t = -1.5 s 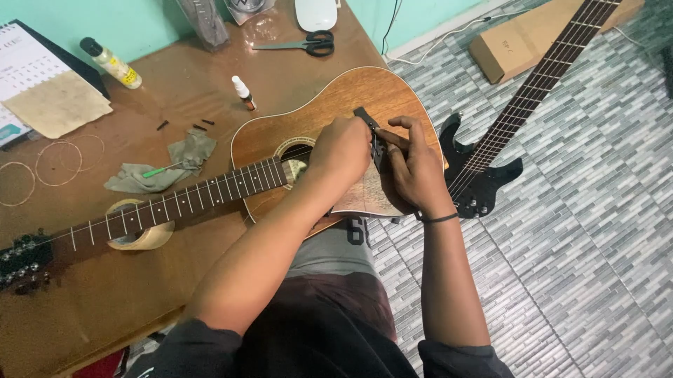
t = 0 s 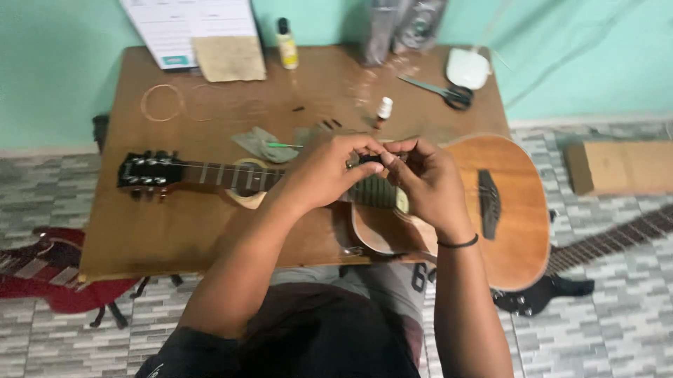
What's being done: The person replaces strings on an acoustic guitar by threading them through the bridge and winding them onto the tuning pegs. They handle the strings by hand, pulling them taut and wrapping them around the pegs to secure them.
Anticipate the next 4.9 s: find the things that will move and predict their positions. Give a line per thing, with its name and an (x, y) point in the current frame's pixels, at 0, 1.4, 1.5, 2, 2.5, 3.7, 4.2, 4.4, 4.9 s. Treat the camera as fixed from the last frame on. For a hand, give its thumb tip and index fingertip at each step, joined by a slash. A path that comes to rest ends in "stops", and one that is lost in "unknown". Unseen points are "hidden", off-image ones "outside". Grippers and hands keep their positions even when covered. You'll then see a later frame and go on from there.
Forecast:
black string winder: (363, 161) (251, 126) stops
green-handled pick tool: (284, 146) (316, 136) (354, 160) (481, 199) (480, 198) (487, 205) stops
left hand: (378, 166)/(380, 152) (311, 146)/(321, 127) (349, 164)/(357, 155) (470, 202)/(466, 202) (469, 200)/(461, 201) (481, 208)/(472, 210) (482, 212)/(469, 215) (480, 217)/(469, 220) (483, 218)/(475, 221)
right hand: (386, 159)/(386, 148) (340, 142)/(336, 139) (382, 164)/(375, 156) (542, 209)/(544, 204) (522, 212)/(518, 197) (518, 215)/(512, 192) (512, 218)/(503, 200) (504, 219)/(495, 203) (500, 226)/(493, 210)

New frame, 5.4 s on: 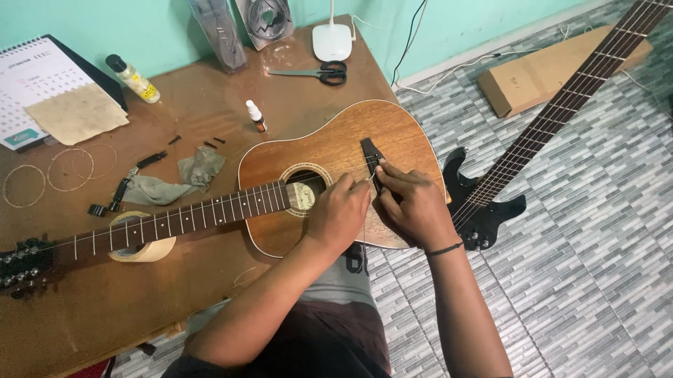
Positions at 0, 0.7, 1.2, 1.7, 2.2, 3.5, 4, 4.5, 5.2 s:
green-handled pick tool: (370, 178) (371, 178) (357, 178) (304, 182) (144, 170) (162, 171) stops
black bridge pin: hidden hidden hidden hidden (201, 147) (177, 147) stops
loose guitar string: (366, 226) (366, 226) (366, 226) hidden hidden (341, 161) (375, 163) (376, 166) (357, 165)
left hand: (369, 190)/(365, 194) (367, 194)/(362, 193) (350, 189)/(347, 187) (308, 181)/(309, 174) (138, 176)/(139, 173) (321, 176)/(323, 169) (377, 165)/(378, 165) (379, 168)/(377, 166) (373, 167)/(365, 165)
right hand: (385, 191)/(376, 180) (395, 171)/(391, 154) (381, 166)/(388, 165) (382, 152)/(385, 155) (207, 152)/(208, 145) (412, 140)/(415, 140) (388, 166)/(395, 172) (394, 166)/(388, 172) (382, 166)/(380, 160)

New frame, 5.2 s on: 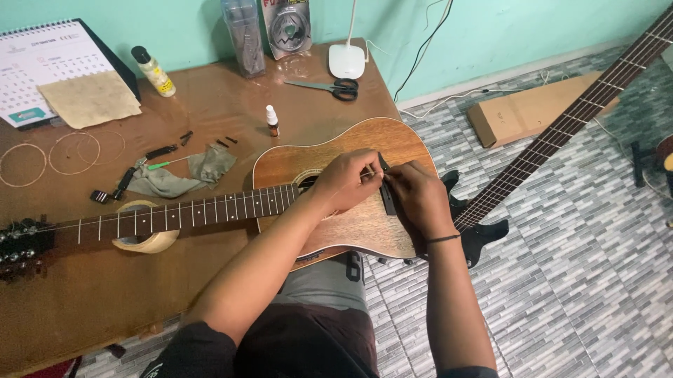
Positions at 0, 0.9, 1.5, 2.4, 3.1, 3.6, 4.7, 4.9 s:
loose guitar string: (374, 173) (387, 171) (317, 238) (230, 359) outside (115, 319) (160, 328) (164, 324)
left hand: (382, 178)/(375, 175) (369, 170)/(373, 173) (217, 218)/(224, 221) (226, 364)/(300, 332) (4, 273)/(71, 262) (120, 304)/(138, 330) (155, 313)/(132, 299) (152, 303)/(144, 295)
right hand: (388, 178)/(387, 172) (386, 161)/(386, 164) (289, 205)/(280, 194) (266, 260)/(264, 254) (249, 310)/(252, 316) (150, 299)/(153, 296) (205, 274)/(206, 286) (204, 272)/(208, 283)

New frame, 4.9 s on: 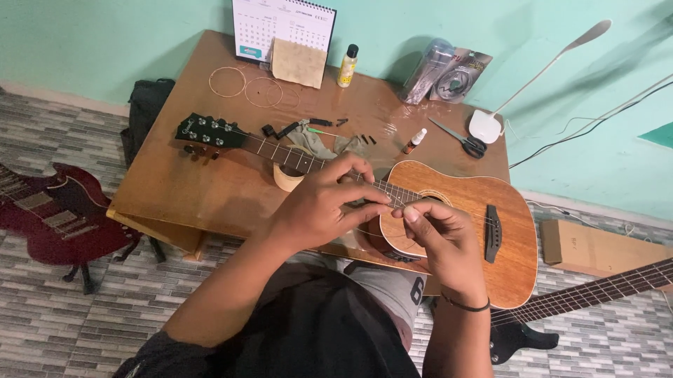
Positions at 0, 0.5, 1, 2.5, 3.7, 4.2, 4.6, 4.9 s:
loose guitar string: (383, 226) (373, 225) (383, 204) (393, 202) (390, 196) (366, 191) (381, 191) (396, 195)
left hand: (386, 207)/(385, 199) (360, 184)/(366, 188) (362, 213)/(366, 204) (369, 182)/(368, 177) (372, 175)/(368, 183) (345, 168)/(348, 164) (359, 175)/(361, 170) (369, 179)/(369, 183)
right hand: (406, 210)/(398, 220) (417, 206)/(411, 213) (416, 205)/(412, 212) (423, 233)/(421, 235) (434, 215)/(430, 203) (453, 219)/(441, 223) (446, 214)/(439, 218) (437, 213)/(426, 211)

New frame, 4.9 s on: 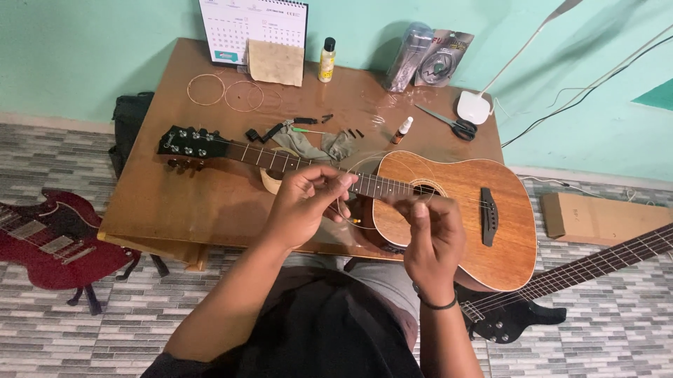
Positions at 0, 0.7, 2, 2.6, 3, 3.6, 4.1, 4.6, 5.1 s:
loose guitar string: (379, 192) (348, 185) (401, 199) (369, 193) (376, 202) (401, 209) (369, 192) (399, 201) (406, 212)
left hand: (349, 178)/(350, 182) (313, 170)/(312, 172) (372, 209)/(366, 214) (335, 180)/(329, 186) (347, 188)/(343, 197) (374, 198)/(372, 208) (335, 175)/(334, 183) (364, 202)/(362, 209) (380, 217)/(385, 222)
right hand: (421, 206)/(410, 205) (416, 213)/(409, 219) (450, 206)/(443, 202) (444, 210)/(438, 211) (442, 216)/(438, 223) (433, 204)/(431, 205) (427, 221)/(423, 224) (451, 213)/(447, 214) (446, 209)/(443, 208)

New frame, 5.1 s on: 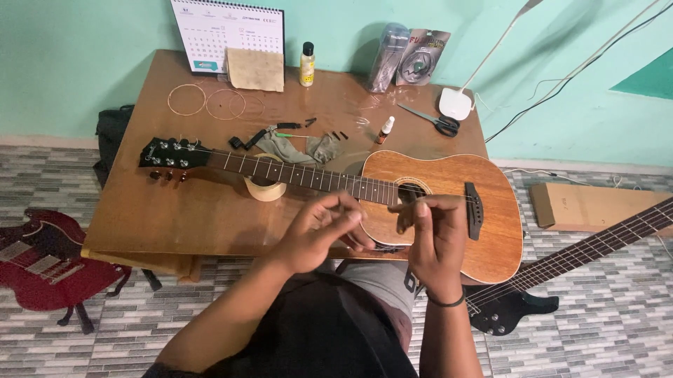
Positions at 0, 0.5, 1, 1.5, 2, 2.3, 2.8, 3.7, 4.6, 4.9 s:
loose guitar string: (387, 211) (345, 203) (367, 203) (368, 202) (351, 205) (349, 201) (368, 235) (358, 220) (362, 223) (368, 226)
left hand: (361, 217)/(367, 222) (328, 188)/(328, 197) (340, 197)/(344, 207) (333, 192)/(342, 199) (320, 184)/(329, 190) (312, 181)/(321, 185) (369, 228)/(367, 226) (343, 197)/(346, 207) (339, 199)/(340, 210) (349, 212)/(355, 220)
right hand: (425, 205)/(423, 204) (382, 234)/(385, 239) (404, 209)/(401, 210) (396, 211)/(395, 202) (389, 231)/(379, 200) (383, 230)/(384, 210) (363, 234)/(370, 215) (355, 240)/(358, 236) (380, 239)/(381, 238) (379, 247)/(380, 245)

